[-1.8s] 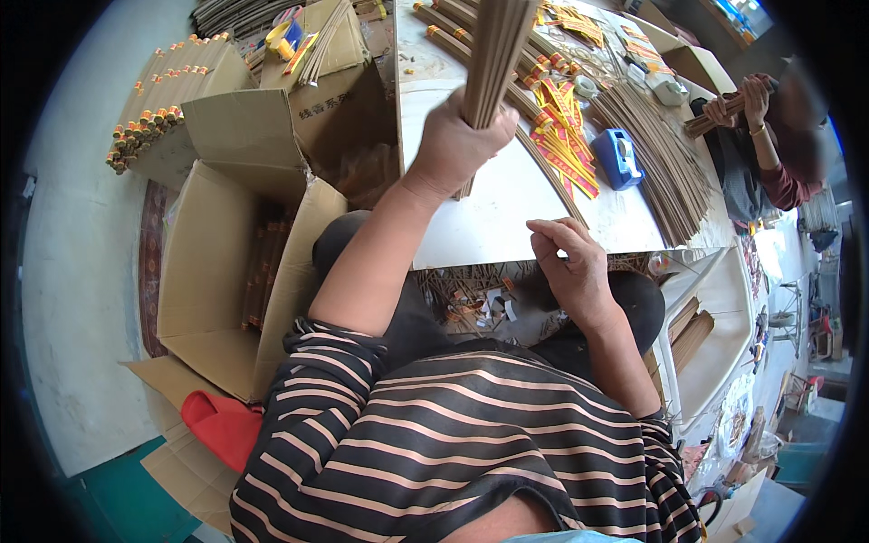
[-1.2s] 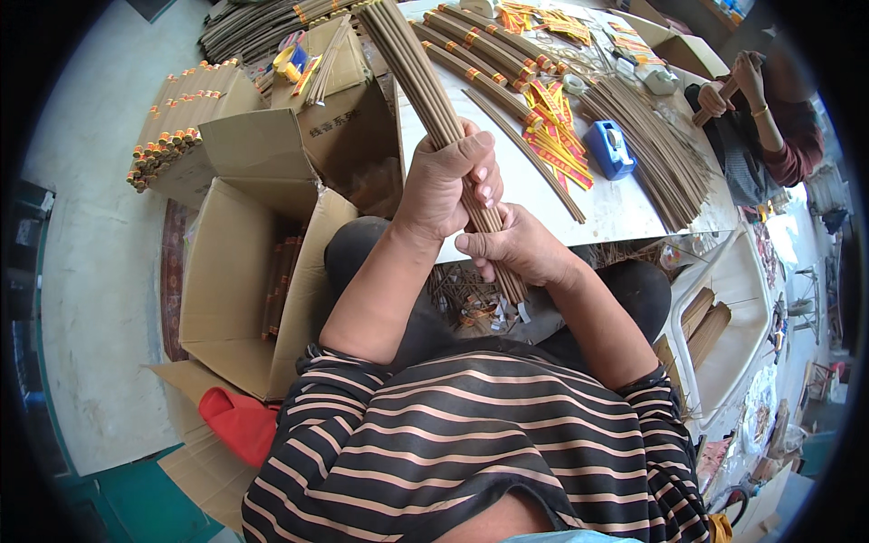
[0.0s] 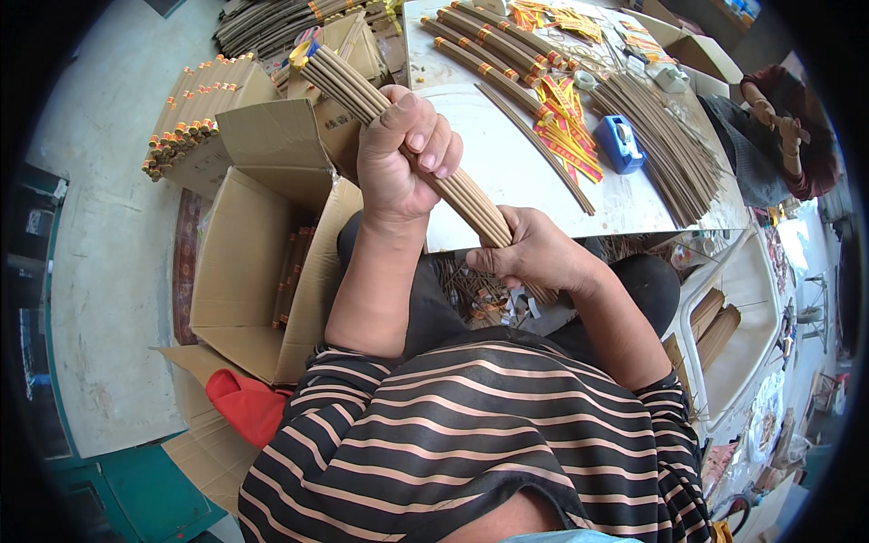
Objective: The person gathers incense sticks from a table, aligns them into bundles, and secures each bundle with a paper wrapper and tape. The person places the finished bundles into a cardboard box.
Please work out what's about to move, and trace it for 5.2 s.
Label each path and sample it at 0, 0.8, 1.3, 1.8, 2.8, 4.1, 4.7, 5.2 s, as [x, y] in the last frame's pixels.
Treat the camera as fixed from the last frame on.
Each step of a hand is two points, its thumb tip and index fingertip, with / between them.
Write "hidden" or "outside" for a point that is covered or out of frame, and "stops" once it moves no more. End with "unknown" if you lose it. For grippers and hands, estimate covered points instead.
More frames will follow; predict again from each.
bundle of brown incense sticks: [432, 166] [444, 163] [447, 165] [473, 116] [431, 132] [398, 123] [378, 122] [431, 126]
single brown incense stick: hidden hidden hidden hidden hidden [493, 201] [598, 220] [503, 134]
left hand: [408, 93]/[400, 126] [450, 108]/[444, 137] [440, 98]/[434, 125] [501, 115]/[481, 121] [428, 93]/[429, 118] [385, 87]/[394, 113] [360, 88]/[370, 114] [430, 94]/[431, 124]
right hand: [472, 253]/[481, 247] [480, 233]/[498, 231] [459, 243]/[479, 241] [460, 173]/[461, 161] [463, 205]/[481, 210] [510, 215]/[517, 211] [624, 257]/[629, 254] [475, 194]/[489, 183]

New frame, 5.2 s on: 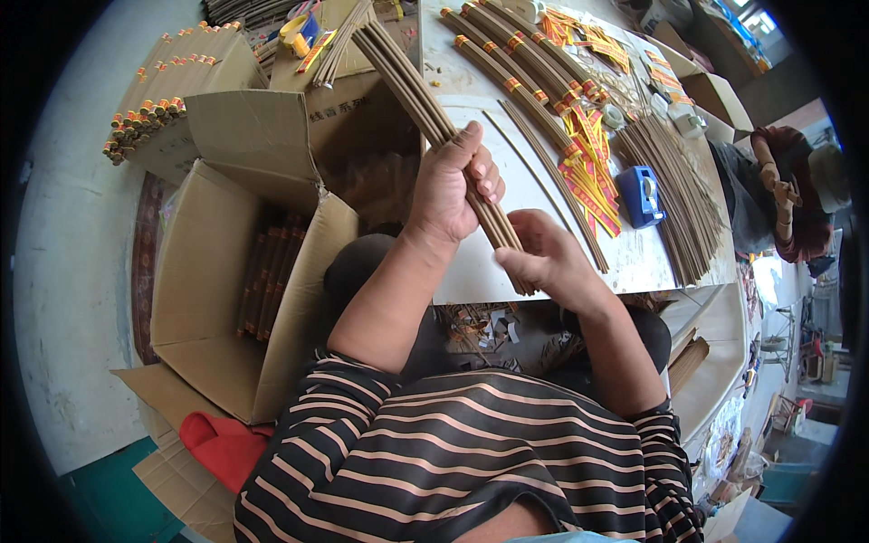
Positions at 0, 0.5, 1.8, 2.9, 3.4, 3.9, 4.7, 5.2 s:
bundle of brown incense sticks: [459, 160] [473, 166] [475, 192] stops
left hand: [470, 122]/[463, 161] [499, 139]/[488, 170] [471, 167]/[482, 132] [453, 148]/[457, 124] [443, 137]/[442, 115] [447, 137]/[436, 112] stops
right hand: [501, 253]/[510, 231] [473, 262]/[498, 265] [488, 297]/[503, 296] [497, 308]/[514, 305] [504, 316]/[519, 312] [503, 320]/[517, 315] [507, 319]/[523, 316] [511, 323]/[527, 317]

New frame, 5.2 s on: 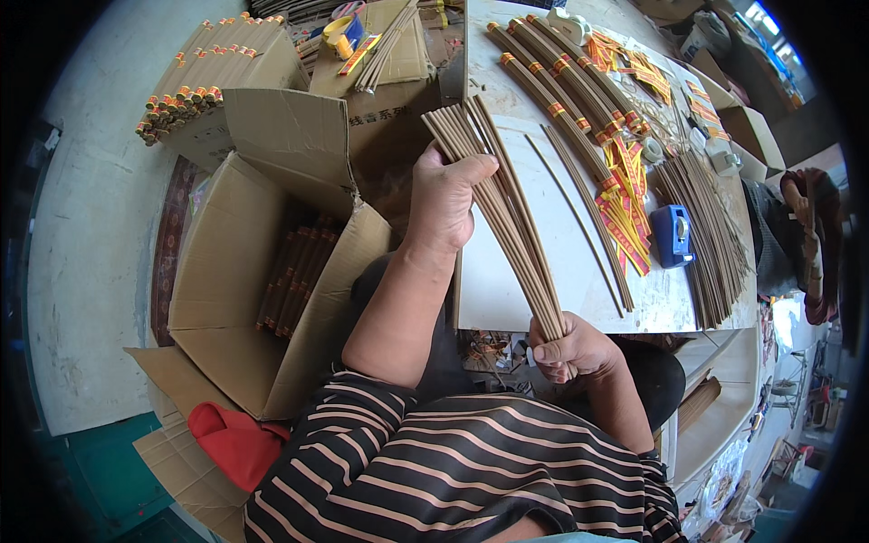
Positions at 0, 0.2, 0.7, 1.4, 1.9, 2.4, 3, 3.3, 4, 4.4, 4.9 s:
bundle of brown incense sticks: [511, 228] [510, 227] [508, 227] [538, 280] [596, 264] [584, 243] [542, 225] [529, 224] stops
single brown incense stick: [581, 221] [581, 221] [581, 221] [581, 221] [581, 221] [581, 221] [581, 221] [581, 221] [544, 171] [531, 185] hidden
single brown incense stick: hidden hidden hidden [459, 156] [371, 112] hidden hidden hidden hidden hidden hidden
left hand: [490, 161]/[481, 134] [489, 160]/[480, 133] [485, 155]/[475, 126] [429, 115]/[417, 102] [291, 121]/[284, 121] [420, 111]/[391, 93] [542, 165]/[552, 188] [522, 152]/[525, 180] [512, 152]/[523, 178] [509, 151]/[518, 176] [521, 155]/[522, 179]
right hand: [533, 356]/[549, 351] [533, 353]/[549, 352] [536, 354]/[549, 350] [557, 388]/[570, 383] [586, 372]/[595, 367] [575, 360]/[584, 358] [534, 328]/[543, 325] [585, 268]/[591, 272] [586, 285]/[587, 262] [571, 286]/[570, 259] [562, 285]/[559, 259]

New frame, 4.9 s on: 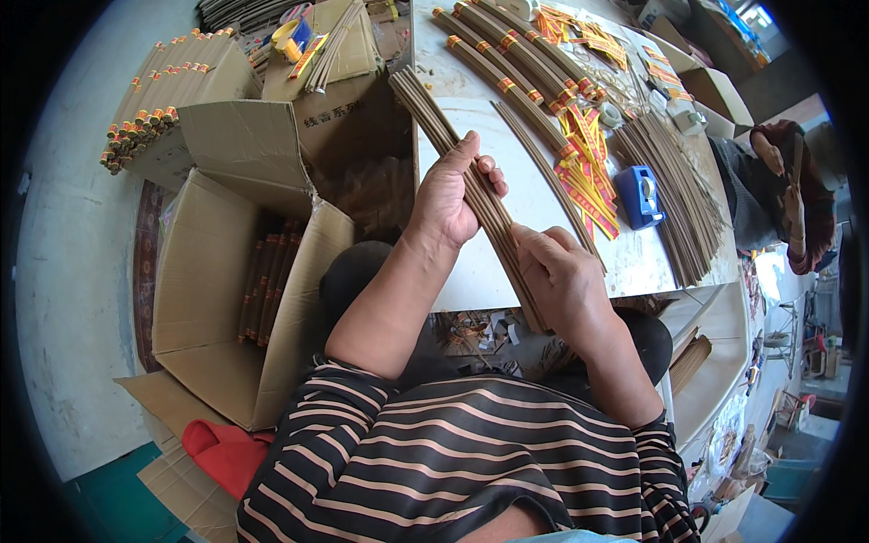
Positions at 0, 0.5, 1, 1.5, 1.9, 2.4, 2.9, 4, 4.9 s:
bundle of brown incense sticks: [479, 198] [452, 144] [520, 148] [474, 184] [466, 197] stops
left hand: [468, 131]/[472, 155] [491, 127]/[478, 139] [548, 167]/[533, 154] [485, 126]/[476, 139] [459, 113]/[455, 136] [471, 114]/[459, 151] [478, 126]/[466, 143] [478, 129]/[474, 147] [481, 133]/[471, 146]
right hand: [525, 256]/[518, 230] [540, 250]/[544, 235] [544, 261]/[547, 246] [477, 283]/[481, 282] [473, 291]/[487, 289] [482, 300]/[472, 289] [471, 287]/[484, 288] [469, 285]/[487, 279] [469, 275]/[487, 277]

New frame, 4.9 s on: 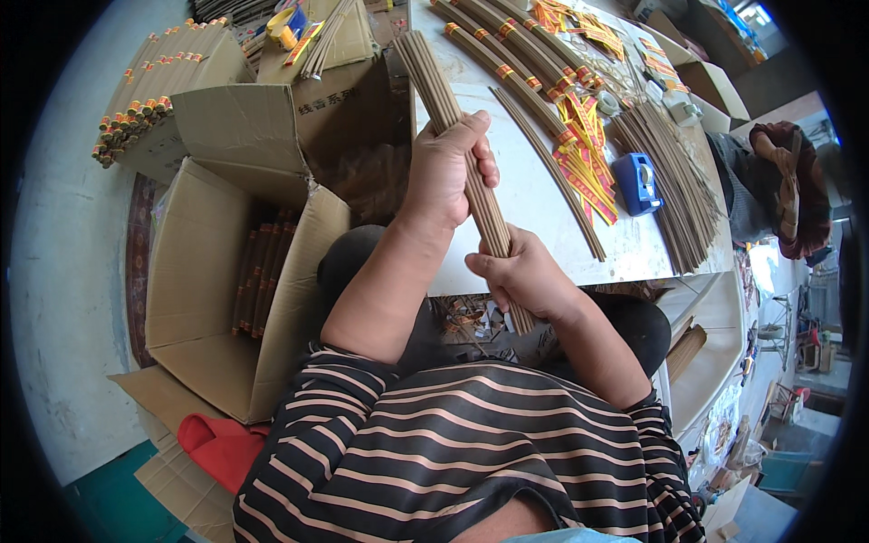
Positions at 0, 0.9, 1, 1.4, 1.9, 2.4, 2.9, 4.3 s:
bundle of brown incense sticks: [472, 179] [469, 178] [468, 174] [470, 175] [469, 175] [472, 172] [448, 153] [381, 143]
left hand: [484, 114]/[474, 127] [485, 118]/[475, 129] [482, 116]/[472, 126] [486, 119]/[472, 128] [486, 122]/[471, 124] [485, 116]/[475, 151] [469, 104]/[459, 139] [338, 80]/[352, 110]
right hand: [471, 257]/[489, 259] [472, 246]/[491, 248] [470, 252]/[488, 254] [476, 244]/[492, 242] [468, 256]/[487, 257] [468, 246]/[482, 247] [486, 226]/[503, 222] [555, 284]/[563, 279]

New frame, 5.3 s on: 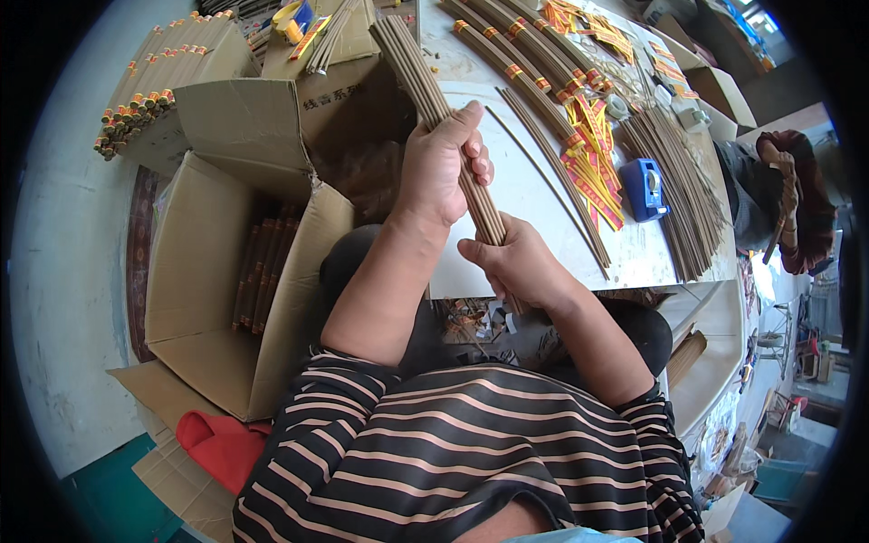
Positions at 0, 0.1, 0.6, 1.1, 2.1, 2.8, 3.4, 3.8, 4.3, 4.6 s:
bundle of brown incense sticks: [459, 163] [464, 175] [492, 166] [552, 167] [569, 180] [567, 175] [544, 177] [576, 140] [570, 160] [557, 167]
left hand: [471, 100]/[464, 137] [456, 92]/[455, 129] [535, 136]/[510, 149] [643, 175]/[609, 178] [660, 125]/[627, 132] [649, 187]/[621, 193] [613, 106]/[574, 123] [679, 150]/[645, 156] [635, 186]/[613, 204] [612, 179]/[588, 198]
right hand: [460, 249]/[479, 249] [465, 262]/[481, 265] [473, 250]/[485, 239] [495, 228]/[498, 209] [501, 259]/[531, 259] [508, 229]/[513, 215] [512, 265]/[518, 268] [519, 213]/[527, 204] [511, 214]/[519, 190] [503, 217]/[509, 195]

